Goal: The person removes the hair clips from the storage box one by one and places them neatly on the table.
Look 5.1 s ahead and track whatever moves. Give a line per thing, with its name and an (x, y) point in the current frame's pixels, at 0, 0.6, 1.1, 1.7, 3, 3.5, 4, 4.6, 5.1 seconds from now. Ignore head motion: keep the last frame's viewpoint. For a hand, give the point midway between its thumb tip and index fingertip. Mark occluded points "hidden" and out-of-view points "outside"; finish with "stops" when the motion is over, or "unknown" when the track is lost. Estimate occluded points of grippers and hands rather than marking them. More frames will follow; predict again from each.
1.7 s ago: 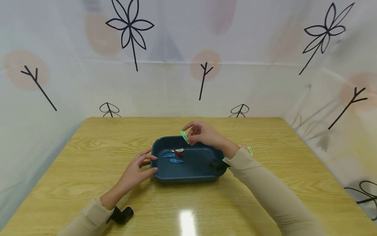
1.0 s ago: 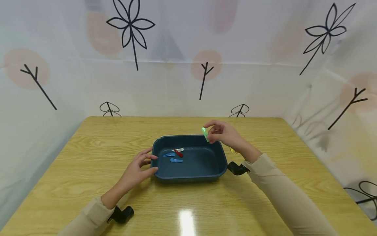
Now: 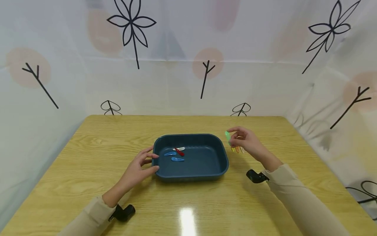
green hair clip: (228, 136) (244, 139) (255, 142) (256, 147) stops
right hand: (234, 136) (251, 138) (261, 142) (263, 146) (264, 143) (261, 131) (249, 125) (229, 124) (212, 127)

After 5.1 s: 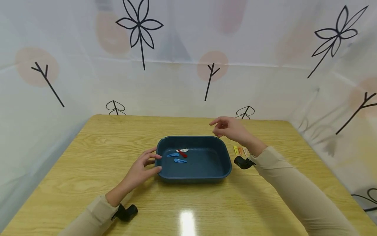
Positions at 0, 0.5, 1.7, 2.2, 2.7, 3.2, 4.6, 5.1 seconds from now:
blue hair clip: (180, 161) (180, 161) (180, 161) (179, 160) (179, 159) (178, 155) (198, 133) (212, 133)
right hand: (216, 129) (200, 136) (185, 159) (184, 160) (184, 160) (183, 154) (202, 133) (217, 133)

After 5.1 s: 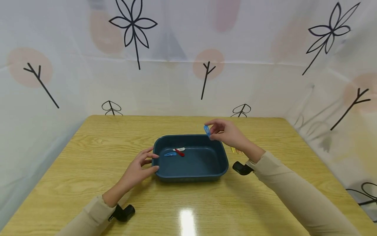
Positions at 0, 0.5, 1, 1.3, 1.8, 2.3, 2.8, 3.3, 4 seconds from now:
blue hair clip: (207, 131) (220, 130) (231, 134) (236, 136) (246, 141) (254, 146) (260, 149) stops
right hand: (213, 131) (225, 131) (236, 133) (243, 136) (252, 141) (261, 144) (268, 148) (269, 150) (270, 143)

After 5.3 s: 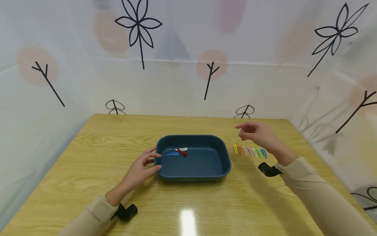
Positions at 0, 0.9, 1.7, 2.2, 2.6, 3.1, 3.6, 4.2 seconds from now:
right hand: (243, 132) (220, 133) (205, 138) (193, 145) (188, 152) (186, 151) (185, 151) (189, 155)

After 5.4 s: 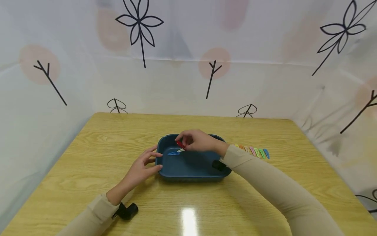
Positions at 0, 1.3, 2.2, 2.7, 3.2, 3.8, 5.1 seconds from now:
red hair clip: (181, 145) (210, 127) (241, 130) (256, 134) (266, 141) (276, 150) (272, 155)
right hand: (186, 144) (215, 125) (246, 128) (261, 132) (271, 139) (281, 149) (280, 149)

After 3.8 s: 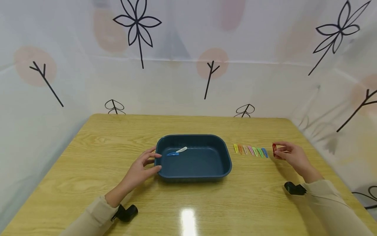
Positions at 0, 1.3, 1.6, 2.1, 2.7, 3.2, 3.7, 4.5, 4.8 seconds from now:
right hand: (279, 148) (278, 149) (275, 141) (259, 135) (235, 134) (216, 135) (200, 140) (189, 148) (190, 150)

